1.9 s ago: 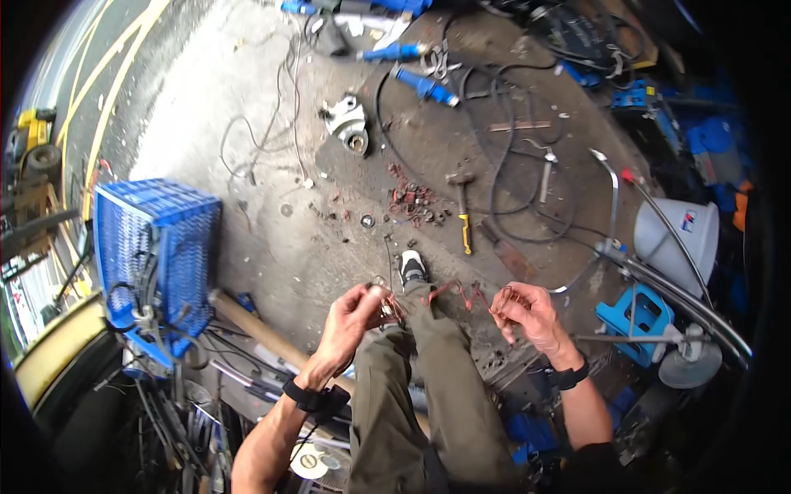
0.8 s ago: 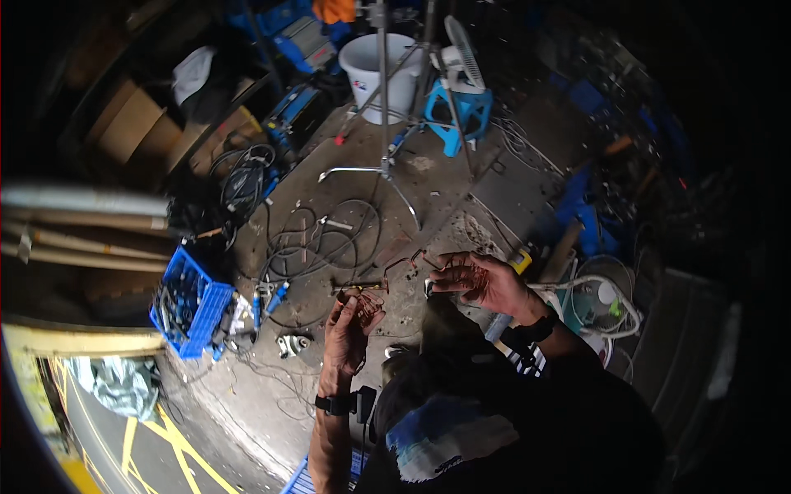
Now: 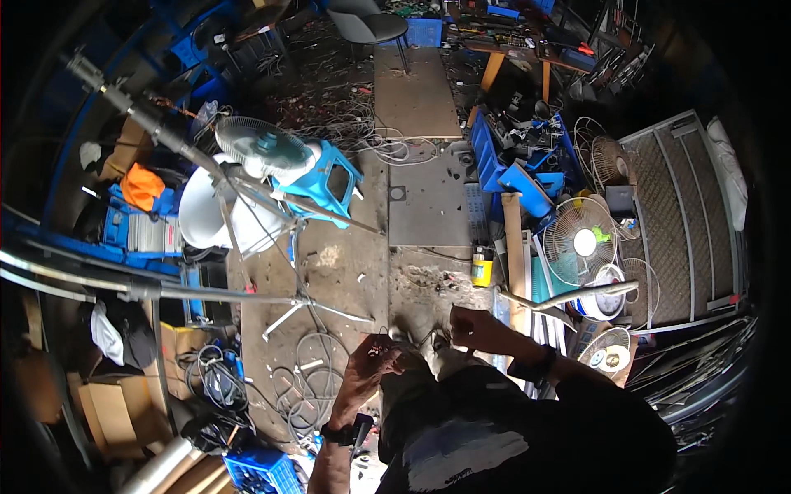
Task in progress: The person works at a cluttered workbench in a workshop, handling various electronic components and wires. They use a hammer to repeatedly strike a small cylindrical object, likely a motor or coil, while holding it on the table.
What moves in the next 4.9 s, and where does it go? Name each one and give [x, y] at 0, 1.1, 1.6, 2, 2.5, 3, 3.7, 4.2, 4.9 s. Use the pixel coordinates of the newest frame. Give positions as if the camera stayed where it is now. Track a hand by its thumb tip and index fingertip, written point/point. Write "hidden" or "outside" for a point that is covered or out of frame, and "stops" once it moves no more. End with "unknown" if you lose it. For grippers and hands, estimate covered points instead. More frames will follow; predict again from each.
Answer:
coiled copper wire bundle: [383, 358] [428, 55] [379, 46] [364, 32] outside outside outside outside outside
bent copper wire strands: [450, 329] [496, 87] [483, 46] [455, 2] outside outside outside outside outside
left hand: [393, 351]/[391, 344] [417, 47]/[431, 53] [374, 40]/[377, 43] [361, 29]/[364, 31] outside outside outside outside outside
right hand: [453, 336]/[456, 329] [501, 80]/[495, 83] [486, 42]/[484, 46] [459, 0]/[458, 4] outside outside outside outside outside

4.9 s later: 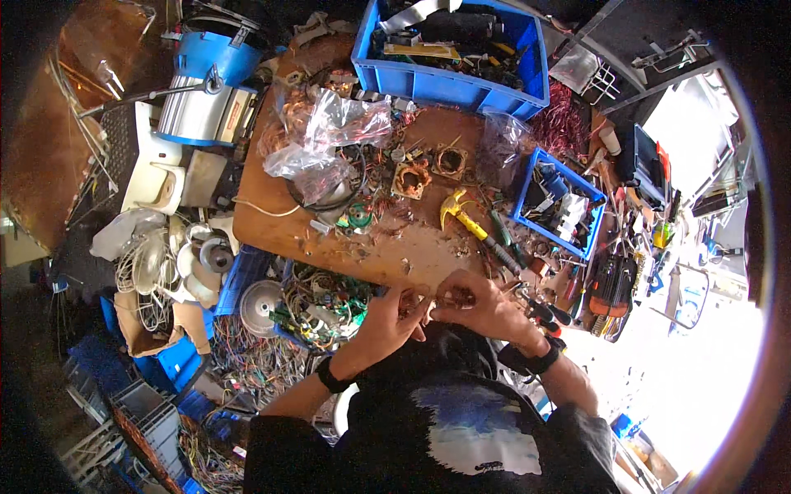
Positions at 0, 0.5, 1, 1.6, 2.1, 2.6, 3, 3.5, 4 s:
coiled copper wire bundle: [409, 303] [387, 246] [361, 210] [342, 173] hidden hidden hidden hidden hidden
bent copper wire strands: [455, 298] [410, 255] [389, 212] [394, 177] [389, 172] stops
left hand: [428, 304]/[418, 298] [398, 243]/[392, 238] [354, 195]/[367, 203] [335, 174]/[326, 165] [379, 235]/[388, 226] [370, 226]/[379, 212] [443, 271]/[452, 263] [467, 258]/[468, 250] [467, 252]/[460, 247]
right hand: [435, 316]/[440, 292] [400, 265]/[404, 245] [400, 196]/[392, 193] [401, 178]/[415, 173] [494, 342]/[495, 341] [469, 413]/[470, 412] [474, 394]/[473, 393] [483, 405]/[480, 404] [491, 402]/[488, 401]

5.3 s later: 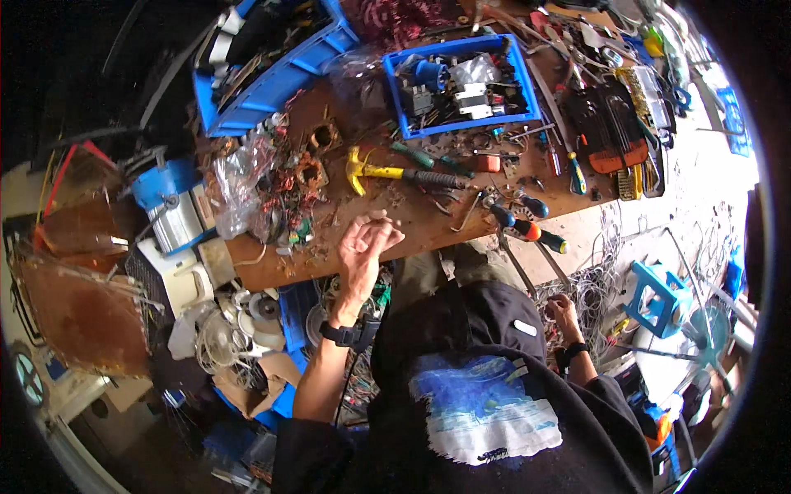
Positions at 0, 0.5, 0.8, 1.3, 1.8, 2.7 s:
left hand: [385, 226]/[383, 214] [305, 323]/[311, 326] [334, 338]/[333, 334] [348, 332]/[348, 335] [342, 312]/[341, 309] [356, 254]/[353, 247]
right hand: [550, 300]/[549, 299] [551, 295]/[549, 291] [552, 294]/[552, 289] [549, 307]/[549, 303] [538, 317]/[538, 313] [543, 322]/[541, 319]

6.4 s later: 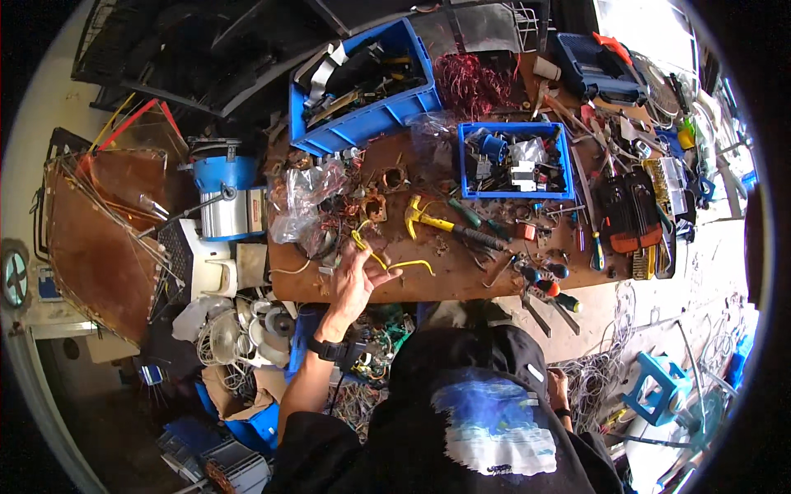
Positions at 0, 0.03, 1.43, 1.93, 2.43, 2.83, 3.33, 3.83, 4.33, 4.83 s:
yellow insulated wire: [382, 262] [379, 266] [361, 210] [341, 100] hidden hidden hidden hidden hidden hidden
left hand: [366, 247]/[370, 246] [364, 255]/[366, 252] [368, 226]/[368, 213] [354, 164]/[350, 155] [364, 311]/[364, 309] [360, 356]/[361, 351] [455, 291]/[455, 286] [478, 289]/[480, 285] [491, 286]/[490, 280] [505, 231]/[506, 230]
right hand: [547, 370]/[546, 370] [547, 370]/[546, 370] [536, 376]/[536, 373] [519, 401]/[520, 399] [548, 368]/[547, 367] [550, 331]/[548, 328] [558, 375]/[558, 375] [547, 395]/[546, 393] [547, 386]/[547, 385] [547, 381]/[546, 380]

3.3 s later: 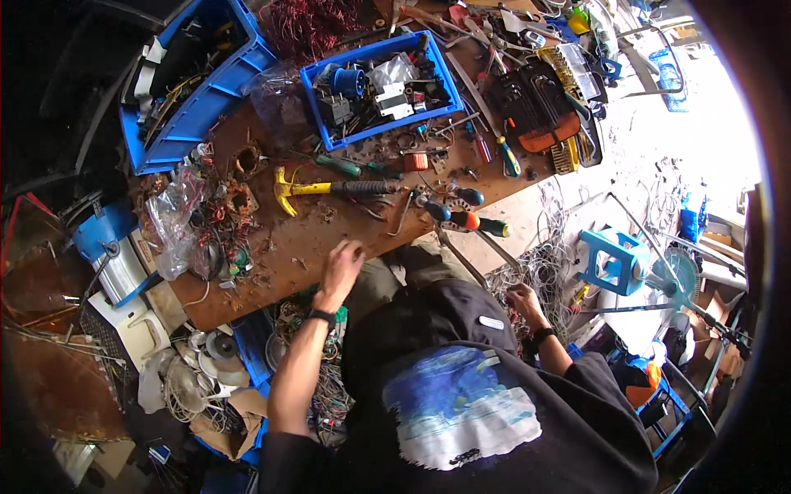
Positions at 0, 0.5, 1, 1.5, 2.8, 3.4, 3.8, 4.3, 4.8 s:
yellow claw hammer with black grip: [331, 188] [331, 188] [331, 188] [331, 188] [331, 190] [279, 243] [254, 310] [240, 364] [241, 363]
left hand: [362, 252]/[359, 246] [386, 237]/[387, 232] [399, 233]/[395, 227] [393, 170]/[394, 168] [328, 178]/[335, 188] [281, 234]/[286, 242] [255, 304]/[258, 307] [240, 357]/[247, 360] [240, 354]/[247, 357]
right hand: [508, 291]/[507, 290] [504, 314]/[502, 312] [500, 305]/[499, 304] [498, 301]/[496, 299] [507, 312]/[507, 309] [498, 295]/[496, 295] [460, 281]/[460, 278] [387, 217]/[389, 195] [368, 218]/[380, 202]

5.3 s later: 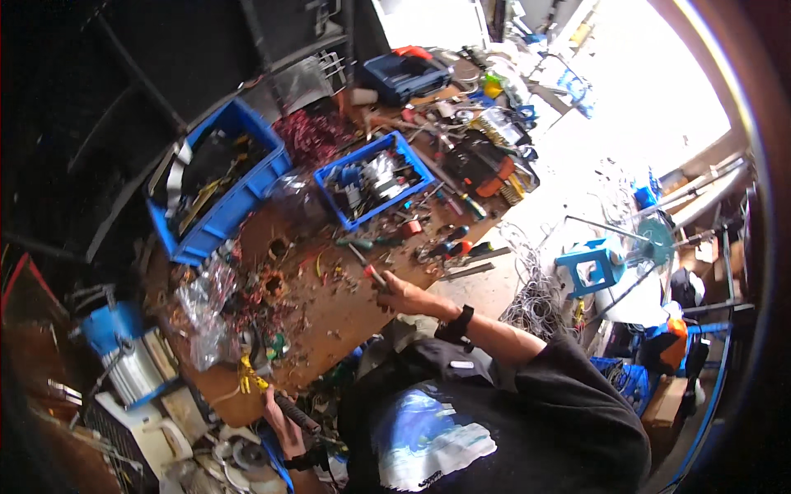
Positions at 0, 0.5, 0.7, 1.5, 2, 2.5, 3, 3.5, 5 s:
yellow claw hammer with black grip: [273, 394] [337, 271] [393, 227] [473, 134] [453, 154] stops
red-handled pliers: [370, 269] [393, 266] [433, 240] [475, 146] [454, 162] [453, 152] [453, 145] hidden hidden
left hand: [269, 389]/[273, 389] [336, 267]/[339, 270] [385, 224]/[391, 229] [393, 372]/[388, 372] [459, 402]/[453, 408] [457, 395]/[456, 400] [413, 397]/[404, 397] [330, 357]/[325, 355] [349, 295]/[343, 291]
right hand: [375, 298]/[368, 281] [399, 311]/[395, 279] [435, 280]/[431, 248] [483, 163]/[474, 146] [467, 182]/[469, 169] [467, 158]/[466, 144] [515, 222]/[519, 223] [520, 322]/[522, 318] [468, 322]/[466, 319]

